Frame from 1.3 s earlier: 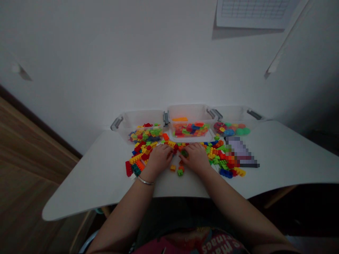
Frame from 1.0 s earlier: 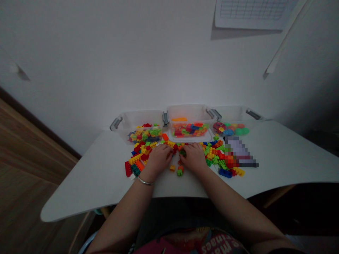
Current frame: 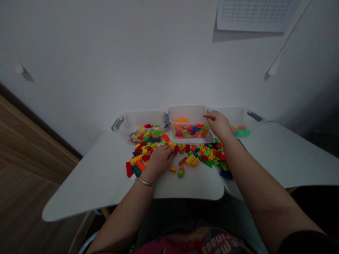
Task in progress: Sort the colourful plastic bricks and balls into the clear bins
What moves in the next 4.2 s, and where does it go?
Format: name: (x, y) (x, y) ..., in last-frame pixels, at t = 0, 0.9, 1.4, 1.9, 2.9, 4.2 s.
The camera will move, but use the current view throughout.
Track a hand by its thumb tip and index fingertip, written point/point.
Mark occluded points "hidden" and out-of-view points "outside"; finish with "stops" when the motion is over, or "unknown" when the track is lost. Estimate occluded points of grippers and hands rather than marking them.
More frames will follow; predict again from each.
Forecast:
red brick: (187, 148) (187, 148) hidden hidden (185, 145) (206, 117)
left hand: (172, 155)/(173, 155) (172, 155)/(173, 155) (170, 150)/(173, 148) (171, 151)/(174, 150) (171, 152)/(173, 150) (170, 153)/(171, 152)
right hand: (209, 116)/(204, 116) (203, 117)/(200, 120) (187, 144)/(183, 143) (179, 153)/(176, 148) (184, 147)/(181, 143) (207, 117)/(203, 118)

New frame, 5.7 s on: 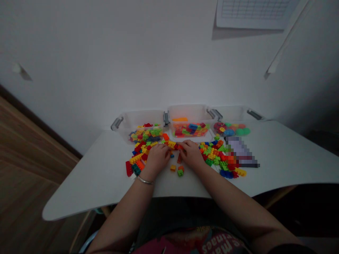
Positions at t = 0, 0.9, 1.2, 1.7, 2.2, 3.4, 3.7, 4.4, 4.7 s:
small orange brick: (181, 147) (199, 119) (198, 124) hidden hidden hidden hidden hidden hidden
wide yellow brick: (185, 155) (185, 155) (185, 155) (185, 155) (185, 155) (184, 151) (184, 148) (179, 149) (179, 149)
right hand: (180, 149)/(177, 143) (200, 118)/(198, 115) (199, 120)/(198, 123) (203, 119)/(200, 118) (186, 147)/(184, 143) (183, 155)/(182, 148) (183, 150)/(181, 145) (182, 152)/(179, 145) (180, 152)/(178, 148)

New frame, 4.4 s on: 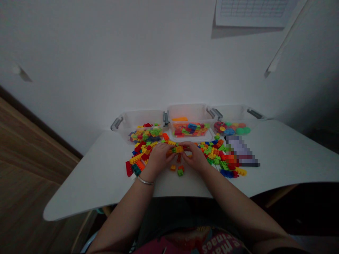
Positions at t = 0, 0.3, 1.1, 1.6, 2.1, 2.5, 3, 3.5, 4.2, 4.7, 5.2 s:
wide yellow brick: (179, 149) (179, 149) (191, 128) (197, 126) (198, 125) (198, 125) hidden hidden hidden hidden hidden
lime green brick: (174, 150) (174, 151) (175, 156) hidden hidden hidden (177, 151) (186, 136) (195, 127) hidden hidden
left hand: (175, 154)/(174, 148) (173, 154)/(175, 148) (173, 153)/(174, 150) (175, 160)/(175, 157) (175, 161)/(176, 158) (175, 156)/(174, 152) (173, 152)/(173, 150) (169, 150)/(170, 145) (168, 154)/(171, 149) stops
right hand: (182, 152)/(179, 145) (181, 152)/(178, 148) (196, 133)/(194, 133) (201, 120)/(197, 121) (200, 117)/(196, 119) (191, 136)/(187, 134) (178, 154)/(175, 151) (189, 140)/(186, 134) (196, 121)/(195, 123) (200, 125)/(195, 124) (178, 153)/(179, 150)

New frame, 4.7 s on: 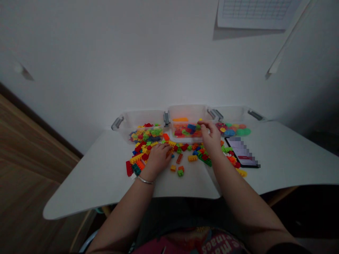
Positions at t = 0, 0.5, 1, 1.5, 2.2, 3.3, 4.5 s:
small green brick: (179, 150) (181, 150) (181, 149) (194, 135) hidden hidden hidden
right hand: (202, 126)/(197, 124) (180, 153)/(180, 150) (181, 151)/(179, 148) (197, 136)/(192, 133) (203, 117)/(201, 113) (207, 116)/(204, 115) (183, 150)/(185, 145)

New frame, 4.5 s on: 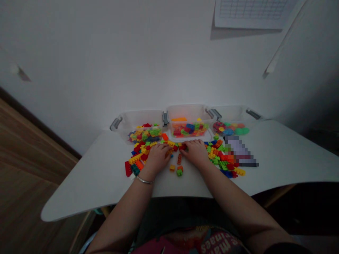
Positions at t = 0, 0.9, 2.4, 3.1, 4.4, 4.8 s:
red brick: (183, 147) (201, 116) hidden hidden hidden hidden
flat orange-brown brick: (180, 159) (180, 159) (179, 159) (187, 138) (187, 128) (187, 128)
right hand: (181, 150)/(184, 145) (203, 114)/(201, 116) (182, 157)/(176, 157) (190, 139)/(187, 139) (189, 130)/(185, 128) (174, 157)/(170, 157)

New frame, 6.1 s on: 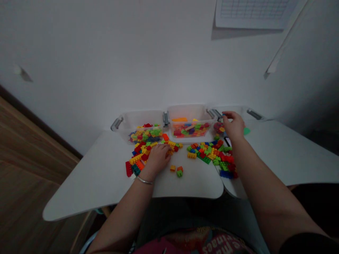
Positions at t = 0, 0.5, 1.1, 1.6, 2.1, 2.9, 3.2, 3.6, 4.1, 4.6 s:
narrow yellow brick: (192, 155) (192, 155) (192, 155) (192, 153) (190, 153) (188, 147) (187, 142) (189, 110) (194, 117) hidden
left hand: (169, 155)/(172, 151) (168, 155)/(172, 150) (168, 155)/(171, 150) (172, 153)/(174, 149) (171, 153)/(174, 149) (185, 153)/(187, 147) (185, 143)/(185, 138) (184, 111)/(186, 109) (191, 115)/(184, 121) (186, 118)/(188, 116)
right hand: (224, 117)/(222, 114) (226, 120)/(222, 118) (225, 118)/(223, 117) (193, 150)/(190, 146) (190, 154)/(188, 151) (188, 150)/(193, 144) (194, 147)/(196, 147) (191, 158)/(189, 159) stops

